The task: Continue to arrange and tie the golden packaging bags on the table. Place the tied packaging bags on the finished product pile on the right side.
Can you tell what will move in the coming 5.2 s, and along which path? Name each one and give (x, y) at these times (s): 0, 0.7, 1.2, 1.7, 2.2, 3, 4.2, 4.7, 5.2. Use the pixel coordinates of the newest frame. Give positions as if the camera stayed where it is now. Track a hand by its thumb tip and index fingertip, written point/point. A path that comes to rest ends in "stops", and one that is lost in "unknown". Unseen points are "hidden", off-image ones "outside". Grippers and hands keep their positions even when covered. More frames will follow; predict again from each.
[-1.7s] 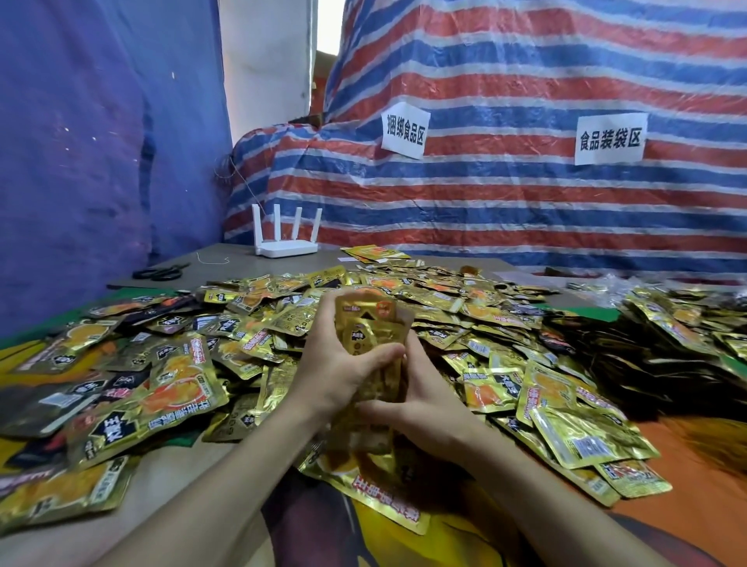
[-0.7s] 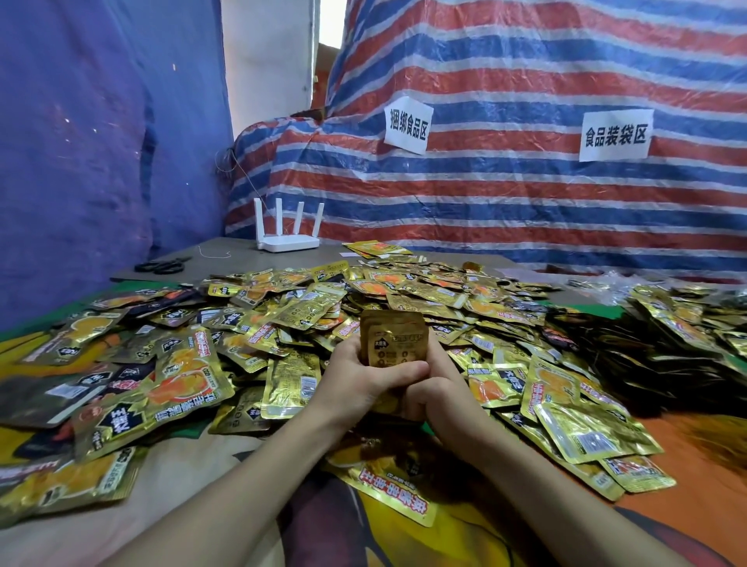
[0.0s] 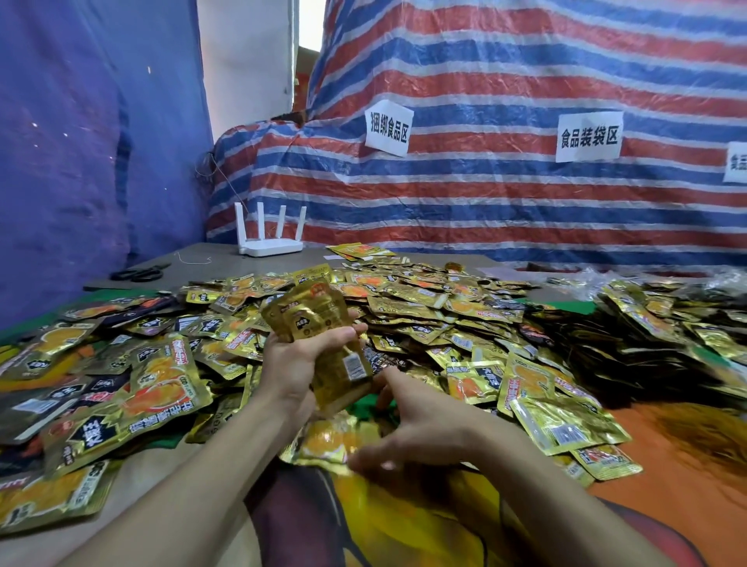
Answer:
bundle of golden snack packets: (321, 341) (342, 349) (407, 347) (501, 375) (483, 386) (357, 369) (335, 343) (354, 351) (351, 347)
gold and orange snack packet: (333, 442) (374, 426) stops
thin yellow rubber band: hidden hidden hidden hidden hidden (385, 349) (353, 360) (361, 357) (363, 355)
left hand: (356, 335)/(355, 318) (377, 327)/(338, 287) (422, 346)/(421, 290) (506, 368)/(505, 327) (499, 370)/(493, 329) (383, 348)/(385, 339) (326, 282)/(300, 282) (361, 296)/(358, 317) (362, 309)/(349, 307)
right hand: (347, 461)/(361, 387) (350, 413)/(346, 363) (387, 423)/(404, 402) (707, 442)/(699, 442) (721, 433)/(721, 434) (384, 350)/(388, 357) (332, 392)/(340, 331) (345, 388)/(353, 335) (351, 397)/(368, 351)

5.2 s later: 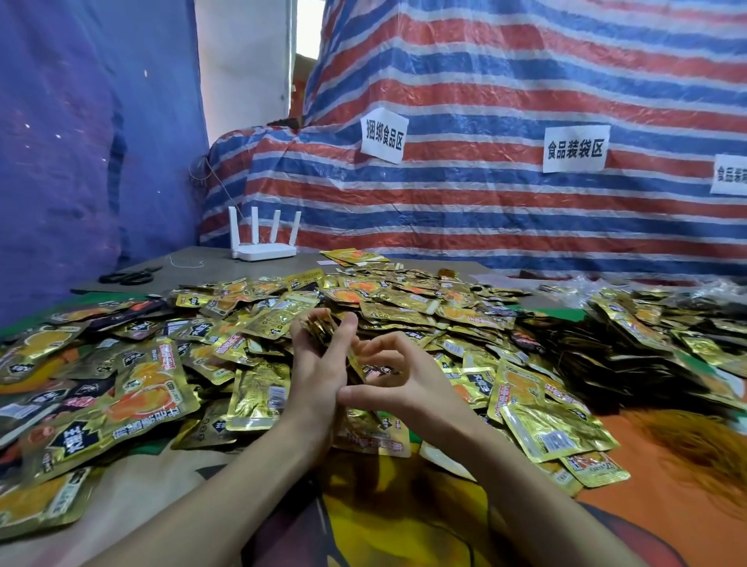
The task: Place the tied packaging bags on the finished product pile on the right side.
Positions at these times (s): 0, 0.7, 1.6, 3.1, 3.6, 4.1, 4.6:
bundle of golden snack packets: (341, 351) (498, 319) (587, 323) stops
bundle of golden snack packets: hidden hidden hidden (393, 343) (366, 298) (344, 319) (360, 382)
left hand: (353, 314)/(341, 312) (473, 343)/(453, 315) (508, 337)/(509, 323) (341, 337)/(375, 325) (335, 291)/(334, 307) (306, 269)/(302, 290) (349, 345)/(302, 339)
right hand: (340, 402)/(359, 356) (490, 353)/(513, 316) (571, 324)/(592, 318) (457, 343)/(452, 333) (426, 313)/(416, 318) (393, 348)/(402, 323) (386, 342)/(401, 344)

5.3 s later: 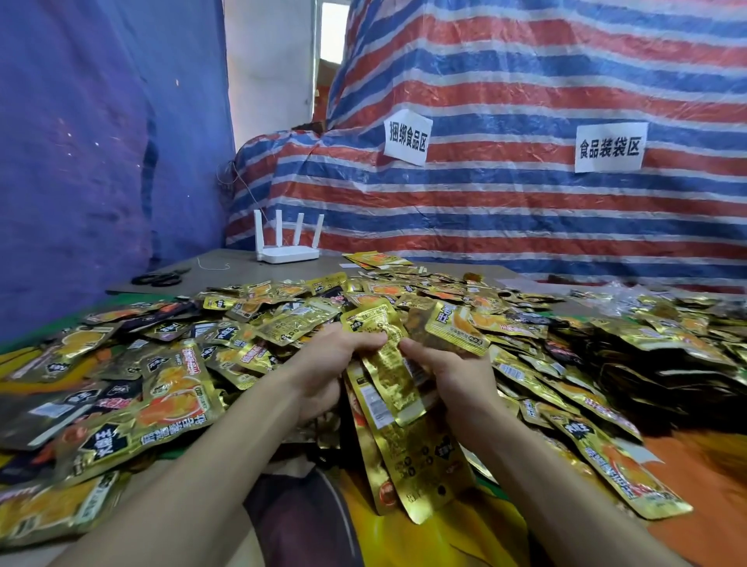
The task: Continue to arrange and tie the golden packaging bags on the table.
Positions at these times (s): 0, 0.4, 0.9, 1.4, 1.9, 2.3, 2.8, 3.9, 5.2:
bundle of golden snack packets: (397, 403) (368, 375) (397, 382) (409, 356) (410, 370) (423, 390) (425, 395) (423, 389) (474, 395)
left hand: (390, 345)/(385, 342) (359, 307)/(335, 293) (412, 377)/(408, 366) (414, 364)/(399, 330) (422, 410)/(405, 345) (445, 396)/(406, 315) (454, 404)/(424, 333) (454, 391)/(450, 367) (515, 399)/(507, 381)
right hand: (395, 345)/(411, 332) (373, 358)/(376, 350) (395, 358)/(414, 351) (418, 339)/(406, 342) (433, 317)/(444, 307) (463, 311)/(424, 320) (458, 291)/(434, 326) (549, 402)/(562, 414) outside

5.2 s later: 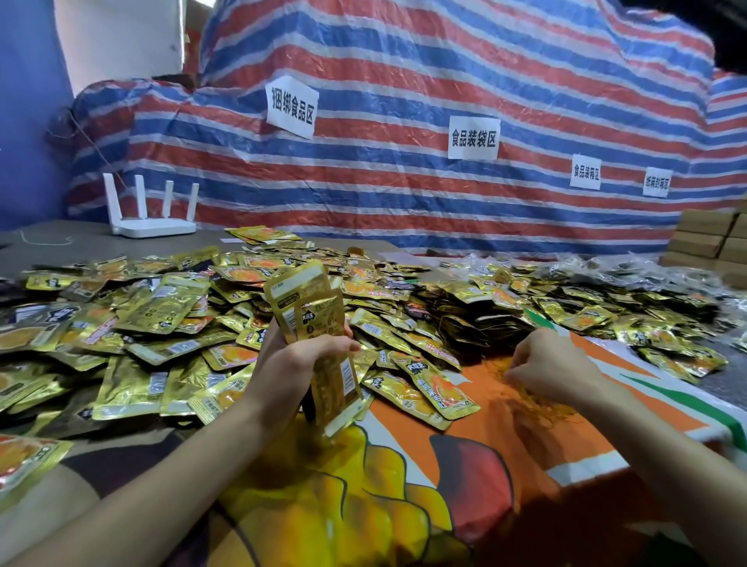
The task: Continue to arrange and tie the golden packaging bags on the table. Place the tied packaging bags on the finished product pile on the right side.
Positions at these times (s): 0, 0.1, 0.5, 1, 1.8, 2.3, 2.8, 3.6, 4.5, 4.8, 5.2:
bundle of golden snack packets: (320, 345) (316, 342) (305, 341) (234, 344) (219, 338) (231, 352) (172, 315) (195, 327) (223, 320) (286, 311) (463, 258)
thin yellow rubber band: hidden (506, 366) (407, 315) (264, 323) (263, 318) (267, 310) (232, 335) (233, 329) hidden hidden hidden
left hand: (349, 344)/(349, 332) (343, 340)/(341, 327) (321, 340)/(336, 315) (258, 338)/(262, 332) (256, 325)/(270, 326) (264, 338)/(283, 338) (219, 289)/(205, 274) (234, 304)/(258, 317) (263, 307)/(260, 308) (314, 295)/(303, 321) (422, 305)/(420, 291)
right hand: (514, 377)/(515, 381) (511, 364)/(510, 372) (403, 297)/(402, 306) (260, 304)/(258, 314) (300, 290)/(287, 267) (296, 290)/(283, 260) (219, 358)/(221, 318) (208, 360)/(236, 322) (222, 388)/(251, 319) (285, 363)/(312, 314) (447, 270)/(492, 245)

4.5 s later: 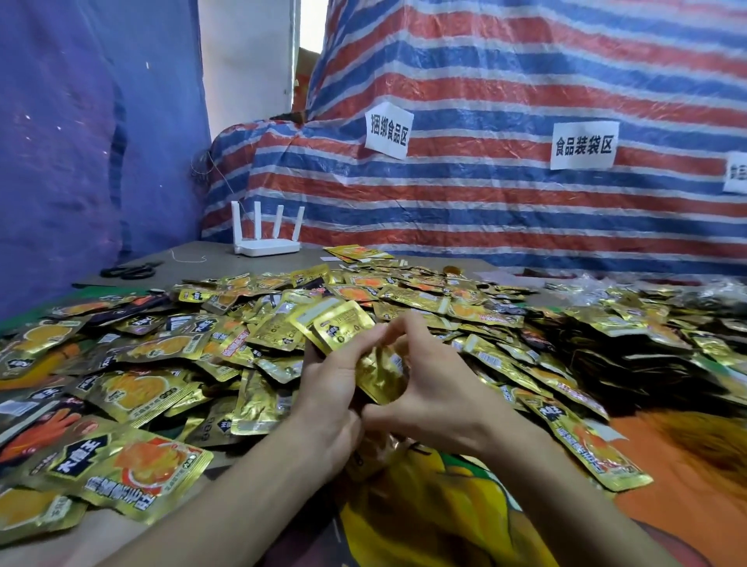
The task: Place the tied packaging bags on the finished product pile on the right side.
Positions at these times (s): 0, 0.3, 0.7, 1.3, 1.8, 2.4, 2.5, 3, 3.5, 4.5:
bundle of golden snack packets: (360, 345) (415, 339) (608, 283) (610, 301) (622, 310) stops
bundle of golden snack packets: hidden hidden hidden hidden (386, 417) (425, 397) (424, 395) (421, 360) (398, 318) (394, 331)
left hand: (390, 331)/(380, 331) (446, 321)/(424, 347) (581, 340)/(575, 322) (526, 360)/(532, 349) (368, 443)/(358, 366) (407, 424)/(401, 393) (400, 413)/(400, 389) (389, 376)/(402, 358) (353, 300)/(356, 309) (391, 329)/(381, 277)
right hand: (354, 417)/(379, 344) (418, 397)/(441, 342) (588, 295)/(649, 266) (579, 304)/(635, 284) (431, 446)/(414, 350) (445, 412)/(442, 384) (443, 411)/(436, 386) (450, 364)/(433, 349) (443, 299)/(435, 313) (409, 317)/(384, 333)

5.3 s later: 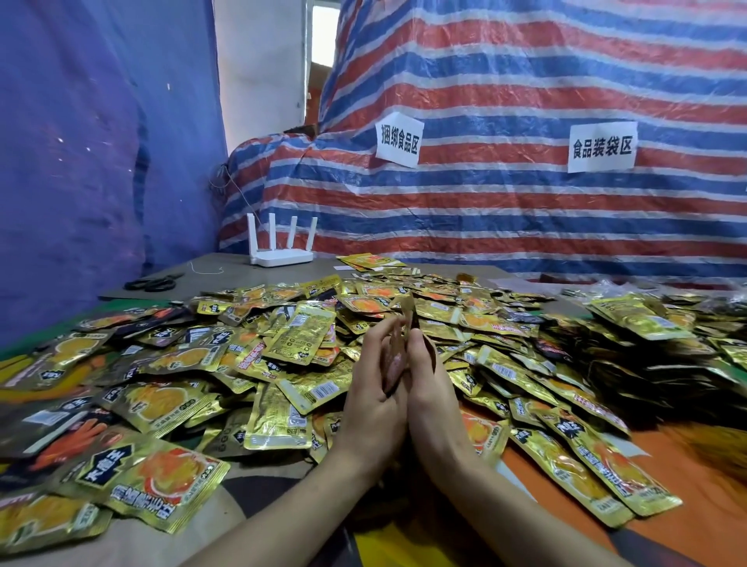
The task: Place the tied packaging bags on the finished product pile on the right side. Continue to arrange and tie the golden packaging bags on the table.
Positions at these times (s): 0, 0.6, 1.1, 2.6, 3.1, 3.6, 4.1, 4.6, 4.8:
bundle of golden snack packets: (400, 357) (396, 367) (392, 388) (535, 394) (515, 405) (385, 372) (368, 404) (352, 388) (341, 369)
thin yellow rubber band: hidden hidden hidden hidden hidden (411, 352) (411, 366) (387, 366) (364, 390)
left hand: (415, 361)/(409, 320) (416, 390)/(415, 353) (424, 385)/(415, 352) (546, 409)/(578, 309) (523, 395)/(540, 296) (399, 367)/(405, 294) (388, 382)/(395, 350) (362, 362)/(361, 308) (346, 343)/(328, 283)
right hand: (408, 327)/(383, 327) (387, 347)/(386, 332) (407, 383)/(389, 335) (741, 490)/outside (640, 385)/(644, 399) (414, 338)/(411, 346) (459, 347)/(440, 335) (366, 416)/(374, 334) (346, 438)/(355, 356)

